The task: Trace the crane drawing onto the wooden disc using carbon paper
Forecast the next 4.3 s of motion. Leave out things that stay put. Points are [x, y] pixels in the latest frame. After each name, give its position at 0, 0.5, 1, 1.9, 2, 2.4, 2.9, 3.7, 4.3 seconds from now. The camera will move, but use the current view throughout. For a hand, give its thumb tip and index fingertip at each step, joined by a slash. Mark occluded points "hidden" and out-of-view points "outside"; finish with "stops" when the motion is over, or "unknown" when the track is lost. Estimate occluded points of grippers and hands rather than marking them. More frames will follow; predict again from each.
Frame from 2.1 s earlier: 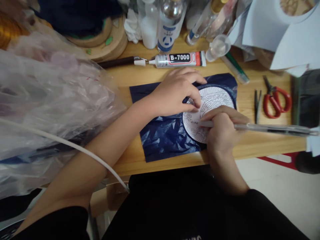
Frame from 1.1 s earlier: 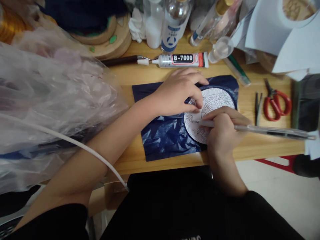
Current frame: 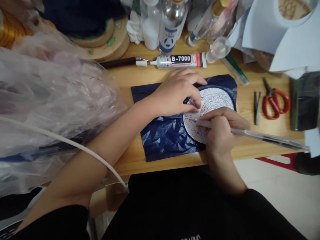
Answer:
clear gel pen: [245, 133] [242, 131] [239, 130] [240, 128] [241, 128] [246, 129] [239, 130] stops

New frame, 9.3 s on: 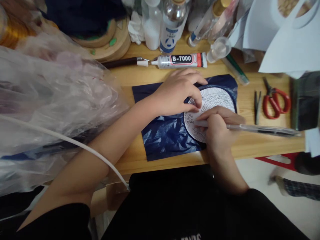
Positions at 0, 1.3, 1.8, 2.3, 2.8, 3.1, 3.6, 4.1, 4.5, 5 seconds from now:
right hand: [209, 117]/[196, 117] [211, 118]/[200, 122] [210, 118]/[199, 124] stops

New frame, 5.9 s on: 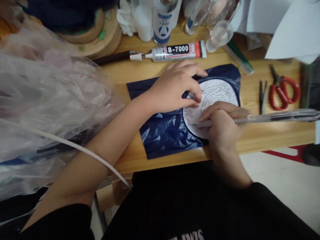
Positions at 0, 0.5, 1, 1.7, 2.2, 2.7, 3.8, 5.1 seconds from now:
clear gel pen: [250, 119] [248, 119] [251, 119] [301, 114] [281, 150] [241, 133] [239, 132] [245, 132]
right hand: [211, 114]/[199, 119] [209, 115]/[200, 122] [211, 113]/[201, 120] [299, 96]/[281, 104] [250, 108]/[219, 117] [208, 119]/[198, 120] [206, 118]/[195, 118] [209, 119]/[198, 121]

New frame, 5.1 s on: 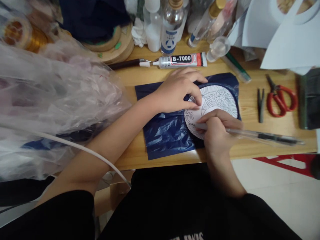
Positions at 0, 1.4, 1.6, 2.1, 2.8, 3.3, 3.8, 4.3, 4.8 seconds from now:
clear gel pen: [242, 133] [242, 132] [242, 131] [242, 132] [244, 132] [245, 133] [244, 128] [233, 127] [227, 124]
left hand: [197, 107]/[200, 105] [198, 107]/[200, 105] [198, 108]/[199, 105] [196, 109]/[199, 105] [197, 109]/[200, 105] [197, 109]/[199, 105] [195, 109]/[199, 105] [199, 106]/[202, 105] [204, 45]/[204, 66]
right hand: [209, 121]/[198, 122] [208, 122]/[196, 125] [207, 122]/[197, 125] [208, 122]/[197, 126] [208, 122]/[198, 128] [210, 122]/[200, 128] [214, 117]/[206, 119] [213, 117]/[204, 123] [212, 117]/[204, 124]

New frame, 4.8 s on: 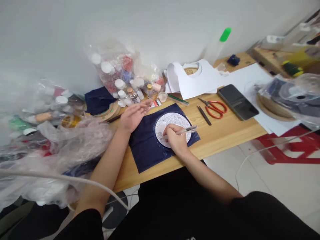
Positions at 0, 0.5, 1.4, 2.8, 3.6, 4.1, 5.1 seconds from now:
clear gel pen: [178, 133] [182, 132] [187, 125] [185, 135] stops
left hand: [140, 106]/[148, 110] [161, 126]/[164, 127] [159, 136]/[167, 133] [163, 135]/[167, 135] stops
right hand: [168, 131]/[164, 136] [169, 131]/[165, 136] [177, 122]/[175, 127] [169, 136]/[166, 142] stops

